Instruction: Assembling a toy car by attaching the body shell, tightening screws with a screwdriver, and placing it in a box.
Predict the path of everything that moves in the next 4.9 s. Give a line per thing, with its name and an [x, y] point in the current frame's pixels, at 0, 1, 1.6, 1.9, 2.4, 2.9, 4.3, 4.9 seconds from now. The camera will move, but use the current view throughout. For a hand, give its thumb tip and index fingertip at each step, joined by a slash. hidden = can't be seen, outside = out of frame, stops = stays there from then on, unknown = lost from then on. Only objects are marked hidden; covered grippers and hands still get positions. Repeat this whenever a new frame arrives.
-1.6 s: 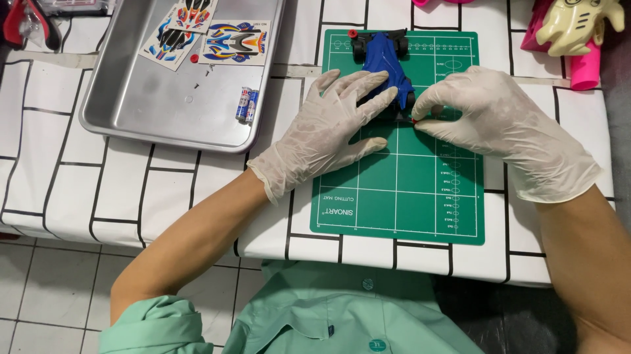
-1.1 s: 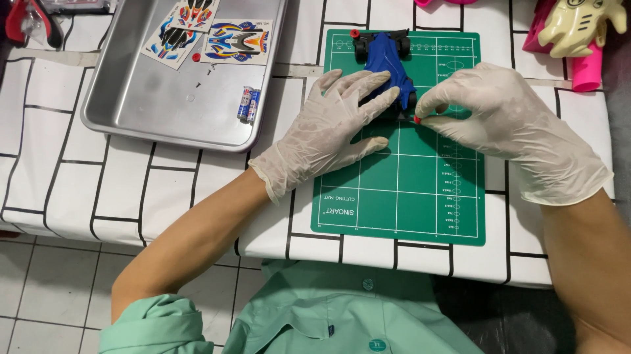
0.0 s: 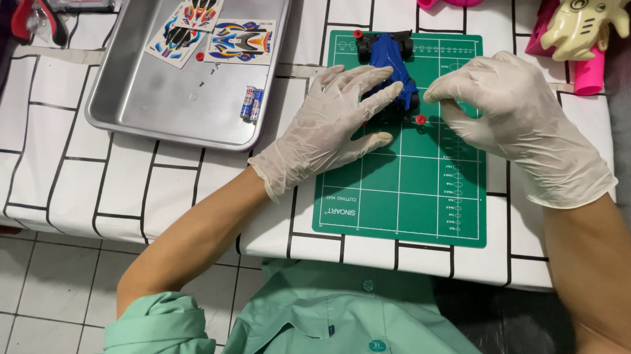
small red roller: [200, 56] hidden [342, 81] [373, 105] [394, 99] [415, 25] [411, 34] [411, 34]
left hand: [390, 136]/[400, 85] [205, 60]/[201, 47] [342, 80]/[341, 56] [372, 109]/[373, 75] [385, 105]/[388, 68] [395, 121]/[393, 75] [396, 126]/[395, 81] [287, 53]/[290, 47]
right hand: [441, 94]/[433, 95] [443, 83]/[435, 78] [409, 94]/[420, 80] [386, 105]/[401, 93] [393, 95]/[403, 88] [417, 26]/[420, 12] [421, 34]/[412, 15] [483, 101]/[506, 79]

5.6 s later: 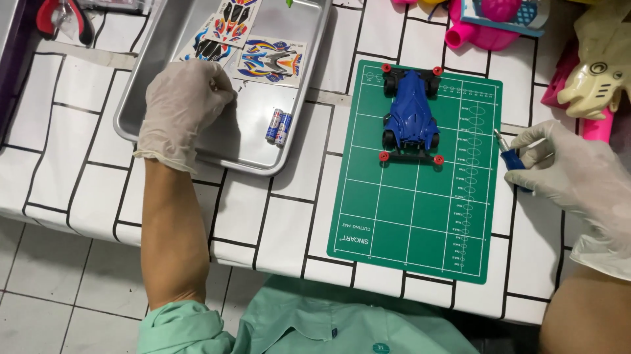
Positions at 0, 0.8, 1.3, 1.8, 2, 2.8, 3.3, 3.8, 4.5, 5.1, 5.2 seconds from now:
blue-handled screwdriver: [512, 160] [456, 159] [454, 156] [453, 156] [456, 156] [468, 159] [455, 152] [424, 150] [417, 150] stops
tiny black screw: [299, 124] [399, 156] [402, 154] [403, 155] [404, 154] [412, 163] [403, 155] hidden hidden hidden hidden
left hand: [229, 97]/[231, 94] [397, 157]/[404, 127] [399, 162]/[407, 132] [400, 161]/[409, 130] [402, 161]/[412, 130] [412, 169]/[423, 140] [382, 148]/[382, 141] [384, 164]/[389, 151] stops
right hand: [508, 177]/[521, 152] [456, 168]/[448, 149] [453, 166]/[448, 149] [453, 167]/[448, 149] [453, 168]/[451, 152] [447, 167]/[492, 130] [442, 156]/[479, 122] [418, 149]/[436, 120] [414, 148]/[426, 120] stops

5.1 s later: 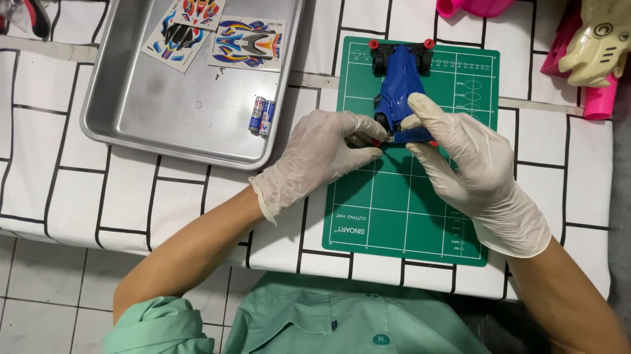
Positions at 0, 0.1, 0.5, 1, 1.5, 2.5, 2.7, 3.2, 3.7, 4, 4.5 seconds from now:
blue-handled screwdriver: [410, 136] [411, 136] [403, 142] [391, 145] [388, 144] [400, 141] [398, 140] [390, 135] [380, 141] stops
right hand: [412, 132]/[420, 104] [410, 133]/[419, 105] [402, 141]/[409, 120] [407, 141]/[399, 136] [409, 147]/[398, 146] [401, 142]/[404, 119] [397, 140]/[399, 116] [410, 122]/[383, 105] [390, 129]/[376, 122] [384, 128]/[374, 123] [387, 134]/[381, 122]

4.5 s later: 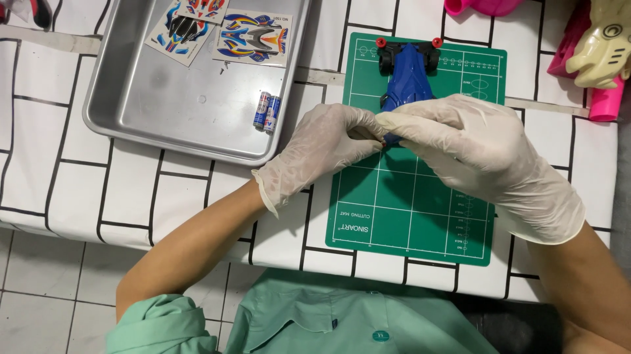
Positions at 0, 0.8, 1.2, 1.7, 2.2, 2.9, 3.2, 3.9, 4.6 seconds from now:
blue-handled screwdriver: [392, 140] [396, 137] [395, 137] [392, 139] [397, 138] [433, 118] [493, 95] [518, 103] [506, 124]
left hand: [381, 147]/[384, 140] [379, 146]/[384, 141] [380, 146]/[385, 139] [381, 146]/[384, 142] [379, 145]/[385, 139] [382, 148]/[389, 134] [317, 69]/[318, 63] [214, 67]/[217, 68] [389, 130]/[401, 97]
right hand: [397, 131]/[393, 119] [393, 145]/[389, 113] [397, 133]/[393, 116] [398, 133]/[391, 121] [395, 139]/[392, 113] [411, 124]/[424, 80] [475, 101]/[490, 71] [504, 108]/[528, 66] [494, 127]/[525, 86]

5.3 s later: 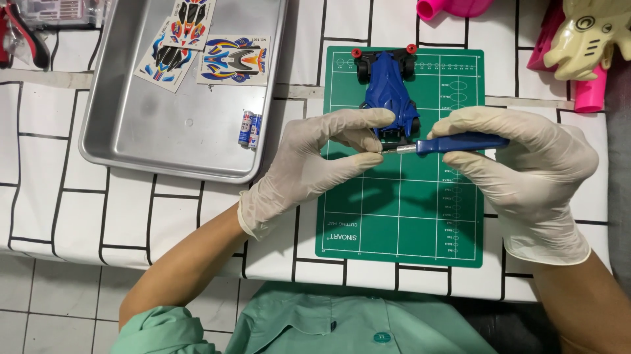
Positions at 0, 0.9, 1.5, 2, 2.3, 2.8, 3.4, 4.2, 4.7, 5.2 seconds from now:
blue-handled screwdriver: [449, 145] [447, 143] [462, 134] [475, 123] [464, 127] [458, 130] [452, 133] stops
tiny black screw: [383, 151] [382, 150] [384, 147] [429, 141] [427, 142] stops
left hand: [381, 159]/[386, 118] [381, 152]/[375, 118] [385, 153]/[377, 105] [399, 178]/[422, 143] [400, 186]/[422, 156] [402, 185]/[417, 154] [401, 190]/[409, 148] stops
right hand: [436, 146]/[449, 123] [440, 151]/[480, 93] [458, 142]/[503, 77] [466, 122]/[487, 76] [455, 131]/[469, 90] [448, 134]/[458, 97] [457, 129]/[453, 100] [454, 129]/[461, 100] [449, 134]/[461, 103] [449, 133]/[459, 108]

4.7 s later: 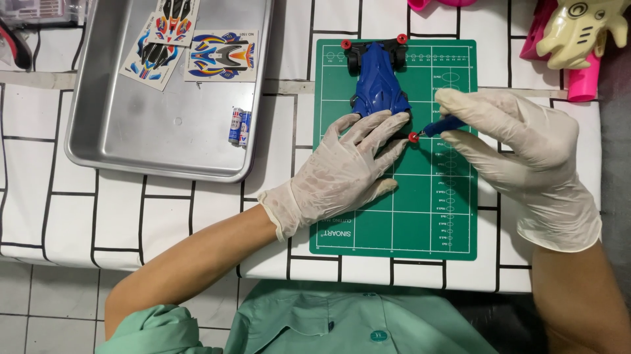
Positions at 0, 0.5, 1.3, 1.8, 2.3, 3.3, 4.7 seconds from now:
blue-handled screwdriver: [442, 126] [441, 125] [440, 128] [439, 126] [439, 130] [503, 91] [465, 114]
left hand: [396, 184]/[404, 141] [398, 185]/[403, 141] [396, 184]/[404, 141] [398, 185]/[404, 141] [397, 186]/[404, 143] [200, 73]/[187, 70] [363, 142]/[366, 97]
right hand: [440, 128]/[451, 96] [440, 127]/[449, 102] [439, 131]/[447, 103] [438, 130]/[449, 96] [431, 137]/[446, 103] [497, 92]/[521, 63] [467, 118]/[481, 92]

